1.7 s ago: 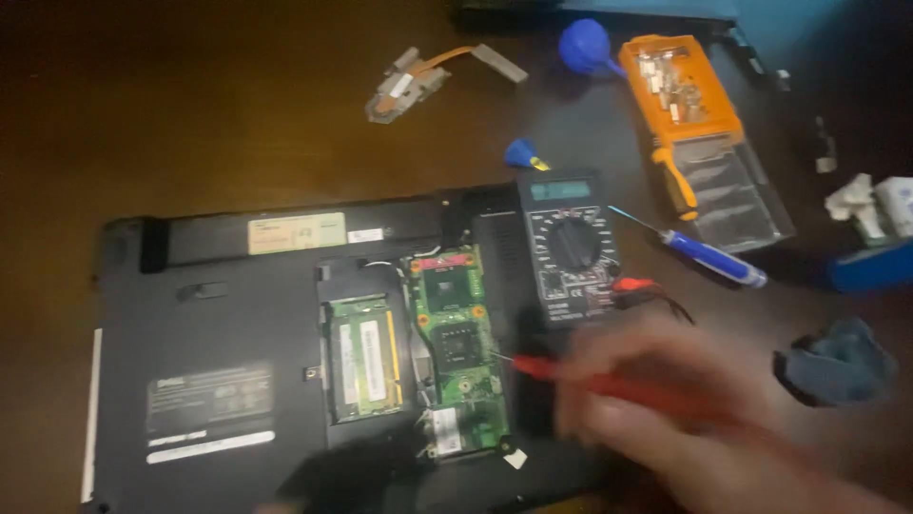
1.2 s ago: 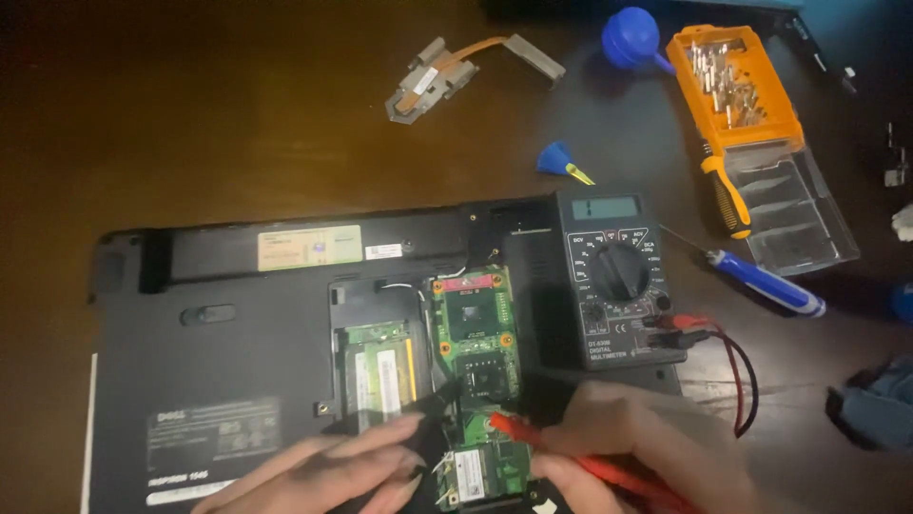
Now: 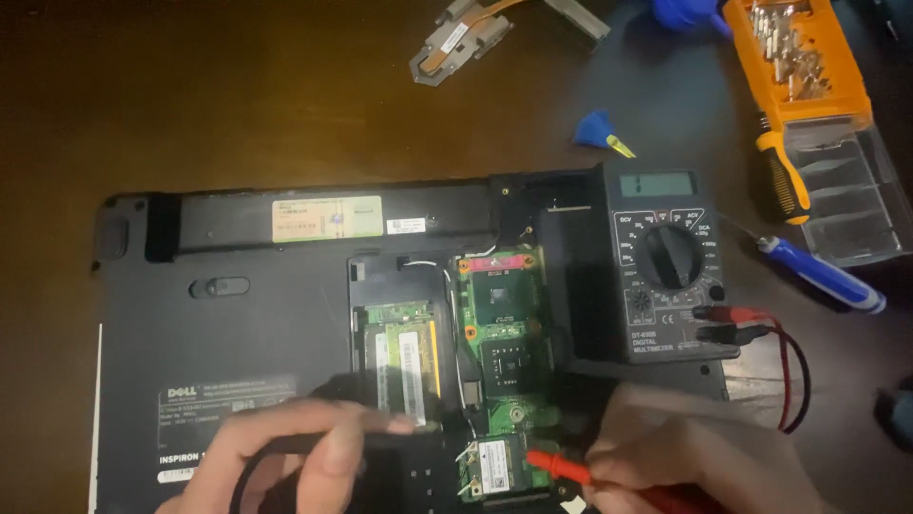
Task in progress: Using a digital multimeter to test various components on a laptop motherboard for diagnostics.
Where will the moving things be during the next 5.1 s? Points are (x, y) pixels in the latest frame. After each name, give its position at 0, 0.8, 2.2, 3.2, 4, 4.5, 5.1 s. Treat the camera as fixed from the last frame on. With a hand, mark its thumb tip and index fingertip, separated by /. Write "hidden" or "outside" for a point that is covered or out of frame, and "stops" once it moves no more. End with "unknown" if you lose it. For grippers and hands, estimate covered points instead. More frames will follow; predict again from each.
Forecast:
red multimeter probe: (606, 481) (617, 493) (556, 489) (571, 500) (637, 464) outside outside
black multimeter probe: (321, 443) (378, 474) (479, 482) (483, 493) (461, 471) (466, 468) (458, 455)
left hand: (347, 432)/(330, 417) (432, 454)/(405, 466) (508, 452)/(489, 407) outside/(511, 475) (484, 505)/(480, 452) (484, 497)/(482, 453) (472, 481)/(467, 435)
right hand: (588, 485)/(606, 477) (582, 495)/(619, 507) outside/(591, 498) outside/(541, 508) (607, 485)/(623, 464) outside outside

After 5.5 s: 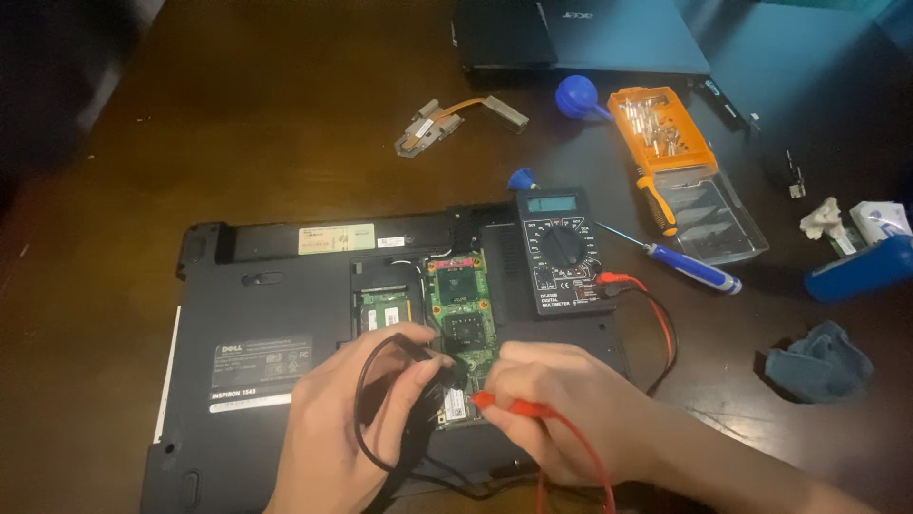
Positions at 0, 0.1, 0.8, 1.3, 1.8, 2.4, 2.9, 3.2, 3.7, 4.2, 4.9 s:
red multimeter probe: (516, 407) (500, 423) hidden hidden (467, 430) (470, 432) (472, 433) (471, 431) (479, 435) (535, 360) (539, 364)
black multimeter probe: (418, 353) (420, 354) (420, 354) (422, 353) (421, 355) (423, 362) (423, 363) (423, 365) (416, 367) (390, 252) (409, 272)
left hand: (430, 372)/(428, 336) (432, 374)/(432, 339) (432, 379)/(431, 340) (434, 376)/(431, 340) (434, 378)/(433, 347) (437, 383)/(439, 356) (438, 385)/(437, 358) (440, 387)/(438, 365) (431, 386)/(430, 361) (401, 268)/(408, 264) (420, 293)/(426, 288)
right hand: (494, 417)/(514, 424) (485, 432)/(510, 441) (462, 458)/(465, 457) (466, 456)/(462, 460) (469, 466)/(465, 468) (466, 456)/(466, 466) (463, 456)/(462, 464) (465, 451)/(466, 459) (478, 449)/(481, 449) (515, 375)/(510, 361) (515, 374)/(513, 367)

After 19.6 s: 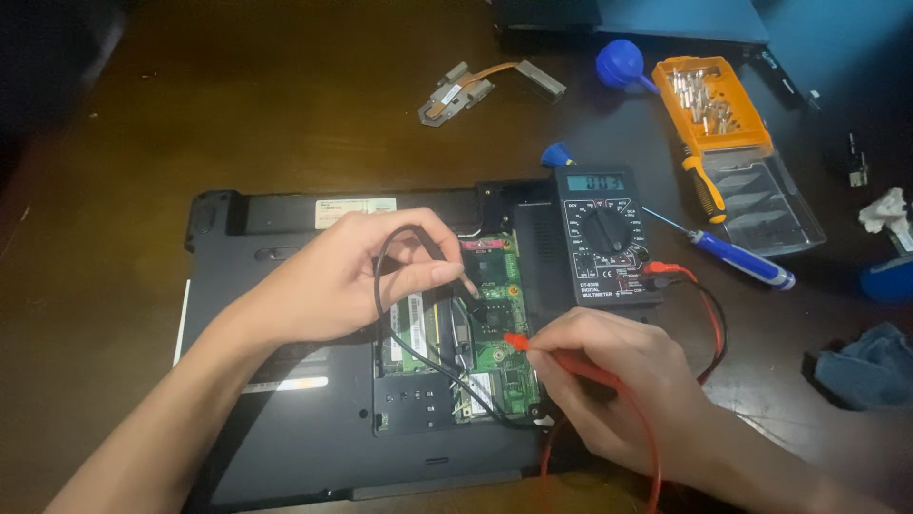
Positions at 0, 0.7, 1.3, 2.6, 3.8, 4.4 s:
red multimeter probe: (565, 361) (564, 359) (564, 361) (564, 356) (570, 352) (573, 342)
black multimeter probe: (435, 256) (436, 255) (436, 257) (436, 255) (437, 258) (413, 237)
left hand: (451, 275)/(453, 276) (450, 276)/(452, 275) (452, 276)/(454, 278) (453, 277)/(453, 279) (455, 278)/(452, 280) (428, 256)/(434, 257)
right hand: (538, 372)/(533, 359) (540, 366)/(536, 358) (538, 372)/(534, 359) (536, 365)/(536, 361) (541, 360)/(545, 359) (547, 351)/(546, 340)

